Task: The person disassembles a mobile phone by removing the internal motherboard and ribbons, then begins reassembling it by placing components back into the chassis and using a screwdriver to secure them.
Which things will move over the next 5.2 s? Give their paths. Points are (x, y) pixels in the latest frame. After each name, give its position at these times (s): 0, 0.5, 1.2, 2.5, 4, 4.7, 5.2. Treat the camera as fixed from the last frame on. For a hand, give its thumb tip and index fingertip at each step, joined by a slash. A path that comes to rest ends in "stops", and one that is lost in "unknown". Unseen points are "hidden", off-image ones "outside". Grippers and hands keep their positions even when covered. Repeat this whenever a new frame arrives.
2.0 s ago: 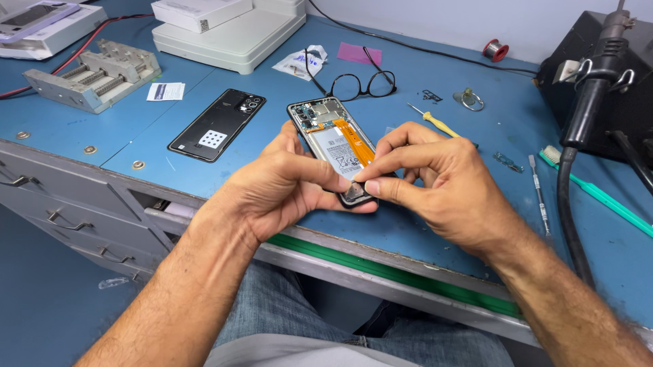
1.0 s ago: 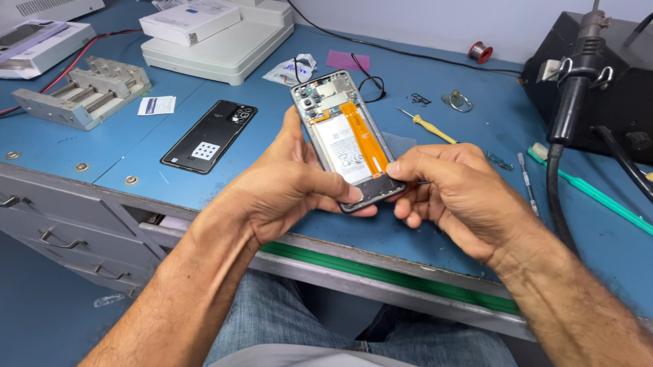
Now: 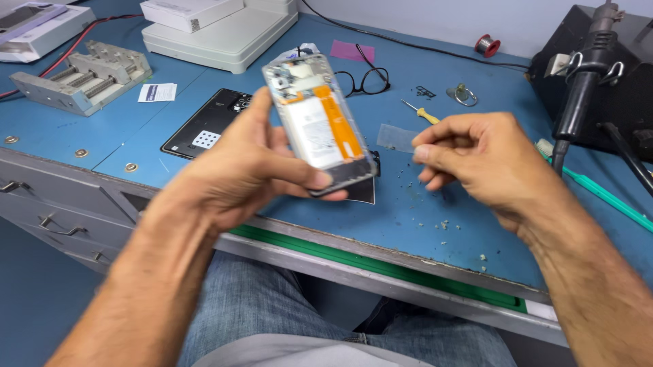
opened smartphone chassis: (320, 124) (285, 172) (370, 191) (327, 193) (377, 185) stops
yellow screwdriver with green cap: (428, 116) (428, 116) hidden (436, 112) (468, 117) (476, 86) (473, 88)
black motherboard cover with gray foil flap: (363, 187) (354, 174) hidden hidden (483, 147) stops
left hand: (319, 181)/(303, 85) (269, 146)/(279, 133) (348, 140)/(372, 132) (318, 174)/(325, 149) (372, 164)/(376, 147) (401, 156)/(403, 149) (401, 149)/(405, 149)
right hand: (415, 155)/(411, 152) (374, 174)/(384, 152) (380, 116)/(366, 102) (452, 134)/(458, 125) (474, 105)/(469, 104) (490, 60)/(477, 72) (486, 64)/(469, 70)

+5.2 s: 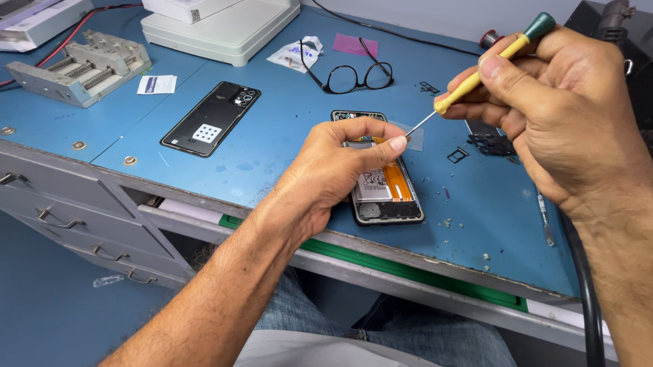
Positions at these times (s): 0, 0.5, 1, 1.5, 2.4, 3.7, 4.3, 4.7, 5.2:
yellow screwdriver with green cap: (477, 79) (490, 69) (481, 76) (460, 87) (455, 85) (476, 101) (461, 99) (449, 93) (452, 97)
left hand: (402, 142)/(406, 141) (402, 137)/(399, 147) (403, 141)/(400, 147) (401, 156)/(397, 161) (385, 145)/(387, 152) (381, 141)/(387, 140) (383, 154)/(391, 154) (386, 157)/(391, 160) (380, 147)/(387, 153)
right hand: (492, 54)/(474, 59) (504, 47)/(488, 52) (495, 53)/(480, 61) (474, 69)/(463, 47) (464, 62)/(481, 35) (499, 84)/(527, 55) (473, 85)/(492, 44) (455, 84)/(459, 31) (454, 88)/(471, 48)

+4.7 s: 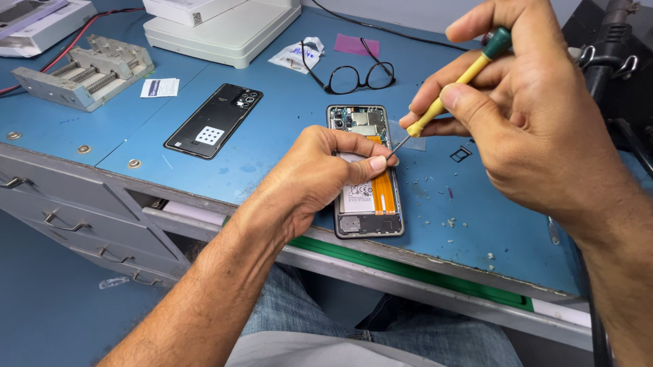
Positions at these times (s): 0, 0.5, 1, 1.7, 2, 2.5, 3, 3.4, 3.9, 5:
yellow screwdriver with green cap: (450, 94) (454, 94) (463, 95) (412, 56) (405, 67) (400, 70) (404, 74) (400, 75) (432, 89) (407, 104)
black motherboard cover with gray foil flap: (488, 140) (488, 140) (488, 140) (488, 140) (488, 140) (488, 140) (488, 140) (488, 140) (488, 140) (526, 51)
left hand: (388, 158)/(393, 161) (381, 147)/(388, 154) (379, 148)/(390, 143) (367, 164)/(312, 110) (366, 165)/(323, 115) (371, 165)/(364, 136) (370, 167)/(365, 138) (368, 166)/(362, 136) (368, 171)/(363, 134) (375, 163)/(377, 144)
right hand: (456, 85)/(459, 32) (455, 88)/(471, 48) (462, 97)/(475, 61) (419, 45)/outside (414, 61)/(421, 4) (399, 51)/outside (412, 45)/(416, 0) (396, 51)/outside (440, 104)/(438, 80) (525, 92)/(534, 55)

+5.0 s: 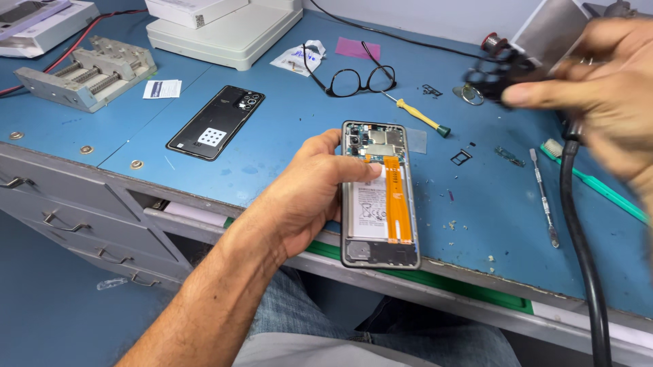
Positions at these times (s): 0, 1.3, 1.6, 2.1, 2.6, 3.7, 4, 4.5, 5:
opened smartphone chassis: (379, 196) (398, 200) (399, 202) (387, 205) (394, 221) (400, 212) (400, 210) (413, 207) (410, 196)
black motherboard cover with gray foil flap: (529, 59) (398, 143) (398, 148) (394, 161) (408, 172) (400, 166) (402, 168) (411, 165) (408, 159)
left hand: (377, 167)/(379, 148) (370, 144)/(391, 127) (364, 138)/(391, 127) (383, 132)/(383, 131) (413, 141)/(390, 134) (364, 135)/(383, 130) (367, 130)/(385, 125) (410, 151)/(396, 131) (372, 139)/(392, 121)
right hand: (526, 98)/(534, 62) (434, 159)/(414, 131) (428, 172)/(408, 143) (428, 179)/(397, 141) (423, 130)/(413, 140) (421, 124)/(399, 130) (417, 144)/(401, 132) (435, 112)/(410, 124) (429, 150)/(415, 118)

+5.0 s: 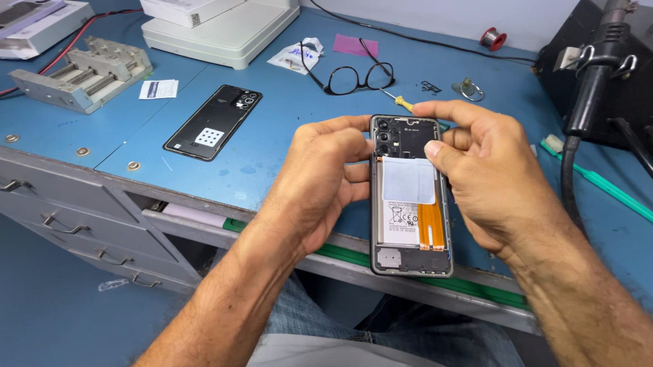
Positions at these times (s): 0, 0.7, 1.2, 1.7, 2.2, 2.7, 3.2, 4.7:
opened smartphone chassis: (409, 196) (407, 203) (426, 215) (367, 180) (341, 175) (331, 182) (319, 179) (363, 193)
black motherboard cover with gray foil flap: (406, 159) (407, 165) (424, 175) (351, 153) (317, 163) (312, 171) (308, 174) (308, 166)
left hand: (370, 139)/(390, 121) (376, 152)/(382, 124) (394, 159)/(408, 136) (321, 147)/(318, 135) (274, 152)/(293, 163) (278, 156)/(262, 163) (301, 160)/(275, 145) (291, 151)/(282, 141)
right hand: (428, 149)/(413, 117) (405, 155)/(400, 126) (419, 126)/(407, 142) (376, 210)/(393, 168) (356, 227)/(376, 140) (349, 224)/(379, 150) (323, 222)/(324, 156) (433, 263)/(458, 193)

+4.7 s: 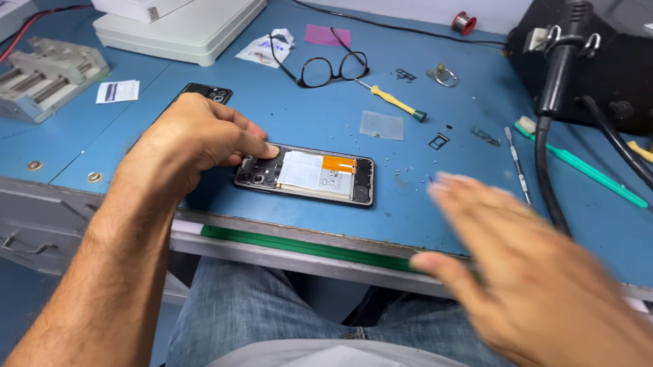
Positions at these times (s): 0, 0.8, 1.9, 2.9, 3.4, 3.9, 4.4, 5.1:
opened smartphone chassis: (304, 173) (304, 173) (304, 173) (304, 173) (304, 173) (304, 173) (340, 202) (337, 201)
yellow screwdriver with green cap: (395, 102) (395, 102) (395, 102) (613, 77) (563, 25) (356, 43) (308, 106) (289, 122)
left hand: (270, 154)/(260, 144) (278, 154)/(266, 142) (300, 175)/(289, 153) (443, 139)/(449, 131) (439, 110)/(453, 105) (335, 119)/(351, 124) (310, 184)/(325, 155) (310, 185)/(317, 151)
right hand: (422, 263)/(443, 188) (460, 265)/(453, 258) (496, 146)/(496, 138) (647, 46)/(613, 83) (559, 11)/(538, 28) (382, 3)/(374, 15) (331, 92)/(329, 56) (303, 103)/(303, 62)

